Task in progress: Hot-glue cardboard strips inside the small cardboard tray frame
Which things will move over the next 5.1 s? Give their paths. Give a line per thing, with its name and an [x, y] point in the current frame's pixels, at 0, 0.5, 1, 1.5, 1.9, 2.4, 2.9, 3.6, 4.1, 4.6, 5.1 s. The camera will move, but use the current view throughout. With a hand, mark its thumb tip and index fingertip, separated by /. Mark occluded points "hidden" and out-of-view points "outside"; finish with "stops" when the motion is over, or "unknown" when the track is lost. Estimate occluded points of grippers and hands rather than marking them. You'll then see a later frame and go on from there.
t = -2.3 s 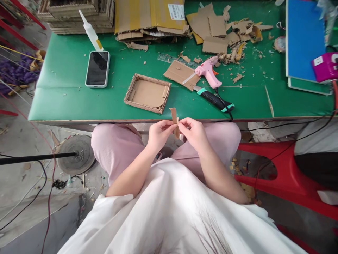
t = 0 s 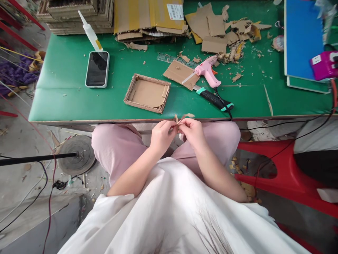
thin cardboard strip: [178, 122] [172, 114] [171, 115] [181, 126] [173, 116] [173, 117] [182, 124] [176, 109] [175, 108] [177, 117] [173, 110]

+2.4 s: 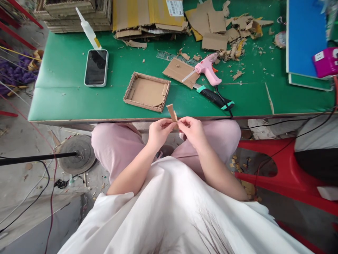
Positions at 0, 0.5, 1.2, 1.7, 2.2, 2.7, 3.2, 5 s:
thin cardboard strip: [173, 116] [182, 123] [176, 108] [175, 107] [177, 115] [173, 109] [181, 136] [188, 140]

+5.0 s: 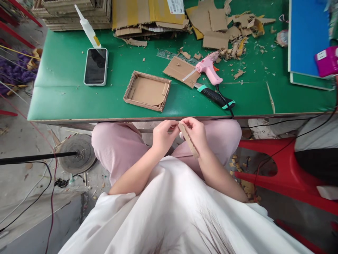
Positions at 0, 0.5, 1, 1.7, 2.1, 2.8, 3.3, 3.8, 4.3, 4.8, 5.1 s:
thin cardboard strip: [188, 140] [189, 131] [194, 109] [162, 98] [147, 80] [143, 42] [169, 79] [146, 57] [165, 92] [151, 72] [148, 77]
left hand: [179, 126]/[179, 127] [179, 133]/[179, 136] [180, 126]/[175, 117] [146, 103]/[149, 103] [137, 87]/[140, 86] [150, 67]/[147, 72] [147, 71]/[153, 73] [152, 69]/[150, 71] [150, 72]/[153, 71] [142, 80]/[145, 80] [133, 80]/[134, 87]
right hand: [179, 122]/[179, 126] [180, 133]/[175, 131] [179, 119]/[179, 120] [174, 92]/[174, 90] [157, 75]/[157, 74] [150, 68]/[150, 72] [149, 71]/[153, 75] [152, 68]/[153, 73] [156, 77]/[159, 84] [182, 105]/[171, 103] [158, 73]/[156, 73]

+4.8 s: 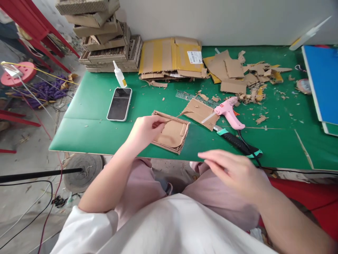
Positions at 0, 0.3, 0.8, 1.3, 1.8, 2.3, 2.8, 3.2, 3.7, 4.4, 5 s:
thin cardboard strip: [174, 118] [169, 120] [170, 119] [173, 118] [170, 116] [167, 115] [161, 115] [159, 114] [159, 114] [156, 117] [156, 117]
left hand: [165, 125]/[168, 124] [155, 121]/[154, 125] [164, 118]/[161, 122] [167, 116]/[162, 122] [164, 115]/[161, 121] [163, 115]/[162, 111] [153, 117]/[152, 113] [154, 118]/[153, 113] [152, 121]/[154, 112] [152, 124]/[153, 119] [153, 122]/[155, 122]
right hand: [208, 159]/[196, 157] [180, 118]/[178, 116] [178, 119]/[177, 122] [182, 118]/[181, 122] [174, 118]/[174, 117] [170, 116]/[171, 117] [169, 115]/[169, 116] [163, 114]/[165, 116] [165, 113]/[166, 116] [162, 113]/[160, 115] [161, 113]/[161, 115]

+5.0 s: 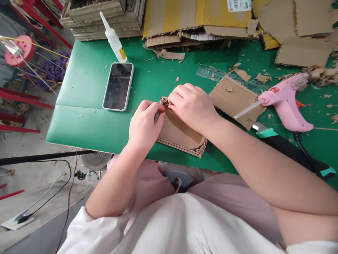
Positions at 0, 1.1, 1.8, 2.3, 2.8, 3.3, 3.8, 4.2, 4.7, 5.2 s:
thin cardboard strip: [166, 106] [167, 104] [167, 105] [172, 105] [176, 107] [180, 107] [177, 106] [171, 104] [169, 104] [168, 106]
left hand: [160, 114]/[163, 113] [160, 106]/[162, 101] [159, 111]/[162, 112] [158, 113]/[163, 111] [160, 112]/[165, 111] [159, 113]/[165, 110] [160, 112]/[165, 111] [161, 111]/[162, 109] stops
right hand: [173, 101]/[172, 103] [173, 103]/[172, 103] [174, 104]/[174, 104] [179, 103]/[179, 102] [189, 106]/[187, 109] [199, 110]/[195, 108] [186, 108]/[186, 102] [179, 102]/[180, 103] [176, 100]/[172, 103] [172, 102]/[171, 105]

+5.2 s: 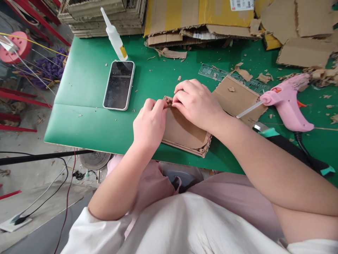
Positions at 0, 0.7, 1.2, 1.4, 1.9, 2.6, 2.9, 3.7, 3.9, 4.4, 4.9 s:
thin cardboard strip: [170, 105] [173, 106] [148, 67] [144, 59] [185, 103] [184, 104] [184, 104] [179, 111] [179, 111] [178, 113] [180, 114]
small cardboard tray frame: [180, 128] [180, 128] [180, 128] [180, 128] [183, 127] [184, 126] [184, 126] [177, 133] stops
left hand: [164, 109]/[164, 109] [167, 106]/[170, 106] [164, 98]/[157, 99] [166, 96]/[158, 101] [168, 101]/[169, 102] [171, 107]/[172, 111] [173, 106]/[172, 113] [164, 112]/[167, 105] [163, 114]/[162, 108] [160, 112]/[164, 111] [167, 111]/[166, 113]
right hand: [174, 101]/[173, 104] [175, 102]/[173, 105] [157, 109]/[162, 109] [159, 105]/[164, 108] [203, 102]/[200, 105] [200, 101]/[197, 107] [201, 101]/[197, 108] [198, 120]/[193, 122] [199, 121]/[192, 122] [200, 122]/[191, 123] [191, 122]/[191, 119]

